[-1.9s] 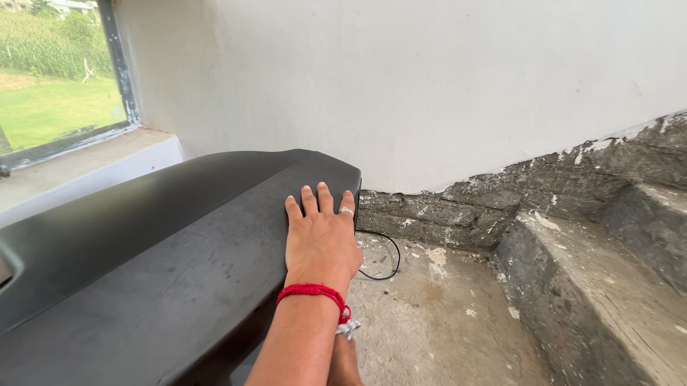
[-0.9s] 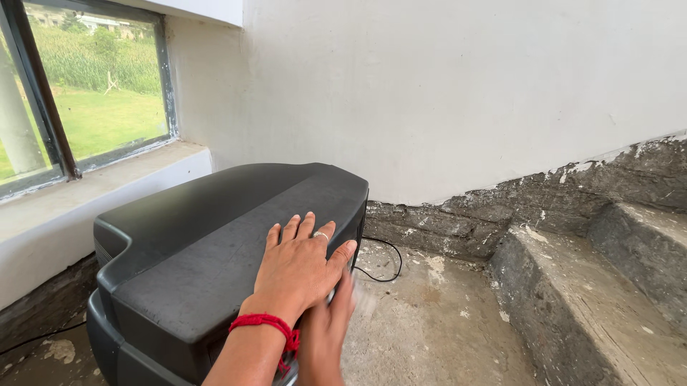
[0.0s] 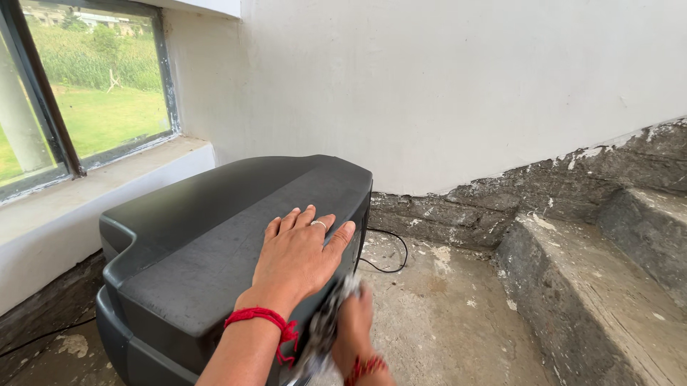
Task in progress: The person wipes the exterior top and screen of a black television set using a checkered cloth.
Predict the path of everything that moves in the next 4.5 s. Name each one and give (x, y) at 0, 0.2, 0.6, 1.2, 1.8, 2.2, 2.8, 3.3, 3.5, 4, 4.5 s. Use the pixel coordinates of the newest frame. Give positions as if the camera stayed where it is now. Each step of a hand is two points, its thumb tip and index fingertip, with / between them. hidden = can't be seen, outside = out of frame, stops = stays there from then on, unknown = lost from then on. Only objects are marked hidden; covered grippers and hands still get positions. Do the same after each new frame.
black and white checkered cloth: (327, 327) (300, 358) (337, 285) (349, 280) (346, 249) (379, 235) (357, 284) (352, 302) (369, 232) (350, 313) hidden
left hand: (348, 227)/(328, 218) (346, 226)/(327, 220) (343, 226)/(326, 217) (347, 223)/(332, 220) (314, 169)/(359, 188) (356, 220)/(339, 232) (359, 237)/(336, 213) (342, 251)/(339, 196) (349, 252)/(343, 194) (346, 249)/(340, 192) (351, 238)/(345, 191)
right hand: (350, 294)/(355, 277) (329, 321)/(335, 305) (352, 267)/(362, 246) (355, 265)/(361, 239) (338, 216)/(330, 166) (379, 225)/(390, 208) (357, 257)/(335, 253) (343, 281)/(333, 274) (361, 240)/(361, 226) (333, 309)/(340, 301) (344, 286)/(352, 282)

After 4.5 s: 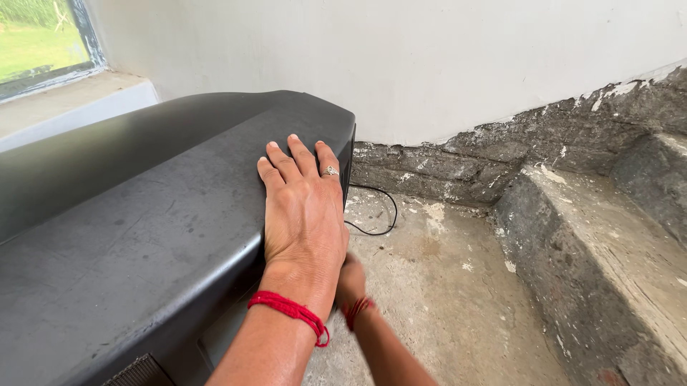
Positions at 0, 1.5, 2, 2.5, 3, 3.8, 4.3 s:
black and white checkered cloth: hidden (258, 223) (194, 314) (175, 349) (107, 322) outside outside
left hand: (325, 206)/(315, 139) (140, 129)/(155, 215) (95, 125)/(161, 163) (105, 150)/(157, 193) outside outside outside
right hand: (324, 255)/(334, 248) (288, 228)/(234, 175) (232, 297)/(160, 246) (216, 319)/(147, 257) (112, 283)/(55, 216) outside (38, 229)/(47, 138)

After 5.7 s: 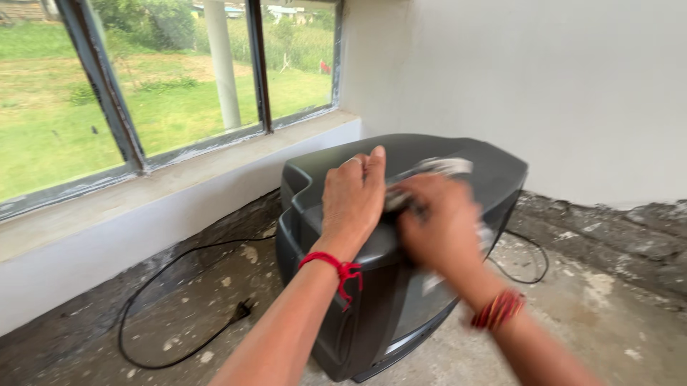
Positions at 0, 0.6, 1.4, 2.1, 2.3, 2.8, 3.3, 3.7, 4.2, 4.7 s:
black and white checkered cloth: (429, 188) (436, 183) (393, 209) (335, 258) (326, 323) (310, 286) (306, 194) (306, 273) (332, 237) (456, 194)
left hand: (379, 148)/(375, 179) (377, 145)/(374, 189) (376, 146)/(377, 177) (296, 161)/(308, 185) (280, 177)/(291, 197) (262, 185)/(267, 200) (261, 179)/(265, 189) (268, 174)/(273, 185) (281, 122)/(296, 144) (392, 173)/(387, 184)
right hand: (413, 215)/(405, 189) (432, 211)/(427, 183) (405, 255)/(390, 223) (331, 324)/(306, 302) (328, 367)/(318, 355) (294, 333)/(289, 319) (273, 238)/(266, 217) (274, 308)/(258, 295) (312, 252)/(293, 243) (467, 209)/(445, 176)

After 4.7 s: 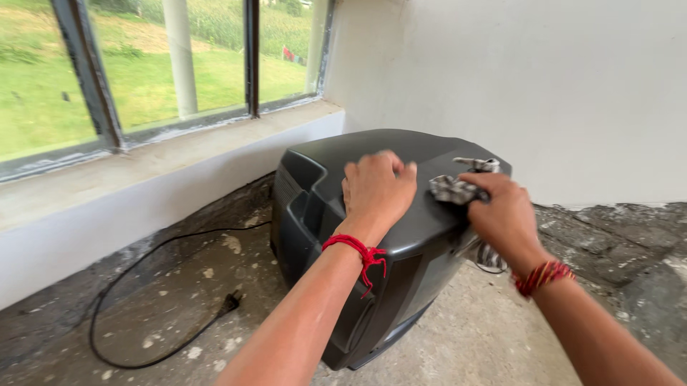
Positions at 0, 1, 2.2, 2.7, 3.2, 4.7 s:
black and white checkered cloth: (464, 191) (435, 183) (413, 140) (422, 139) (424, 134) (422, 161)
left hand: (410, 167)/(401, 177) (401, 142)/(376, 146) (394, 158)/(370, 143) (398, 151)/(369, 142) (393, 148)/(364, 139) (392, 167)/(368, 151)
right hand: (474, 205)/(454, 173) (454, 207)/(429, 178) (422, 158)/(408, 137) (430, 148)/(416, 132) (423, 137)/(417, 124) (440, 183)/(436, 164)

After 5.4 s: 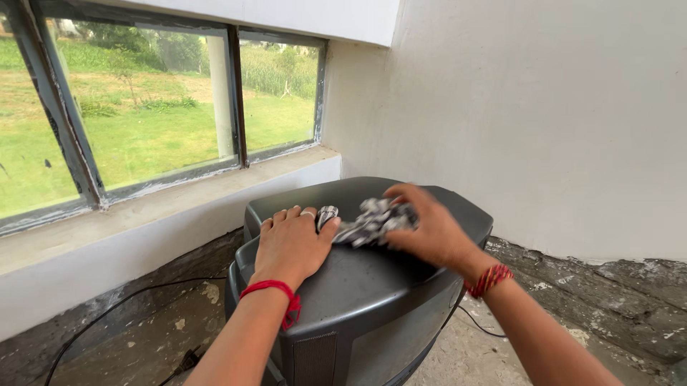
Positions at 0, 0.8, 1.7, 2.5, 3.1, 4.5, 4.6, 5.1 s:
black and white checkered cloth: (370, 223) (403, 204) (411, 203) (416, 194) (381, 180) (262, 239) (257, 251) (377, 235)
left hand: (331, 219)/(312, 215) (327, 221)/(312, 214) (328, 203)/(328, 213) (323, 184)/(324, 215) (355, 177)/(352, 182) (352, 167)/(351, 175) (352, 169)/(352, 177) (373, 175)/(371, 185)
right hand: (392, 232)/(396, 198) (419, 219)/(408, 203) (415, 218)/(416, 187) (408, 208)/(415, 182) (365, 187)/(380, 176) (303, 267)/(294, 227) (312, 278)/(291, 232) (378, 248)/(377, 214)

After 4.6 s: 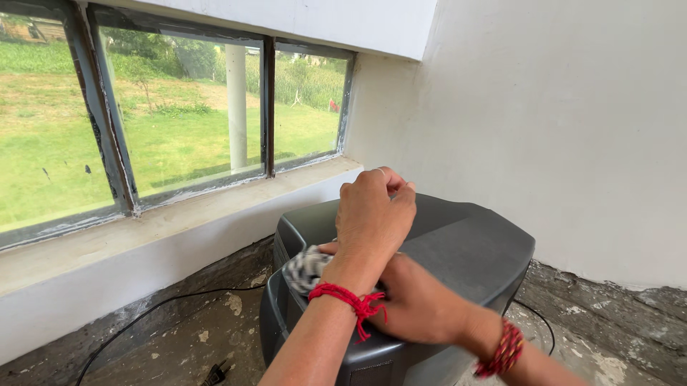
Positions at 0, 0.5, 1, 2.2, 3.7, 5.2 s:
black and white checkered cloth: (307, 268) (425, 254) (486, 228) (310, 235) (429, 243) (390, 335)
left hand: (408, 187)/(404, 194) (430, 193)/(425, 203) (467, 201)/(463, 207) (410, 174)/(409, 177) (394, 211)/(390, 210) (389, 217)/(387, 220)
right hand: (365, 299)/(341, 250) (427, 268)/(423, 232) (477, 246)/(485, 214) (372, 246)/(371, 236) (422, 261)/(431, 226) (411, 353)/(398, 283)

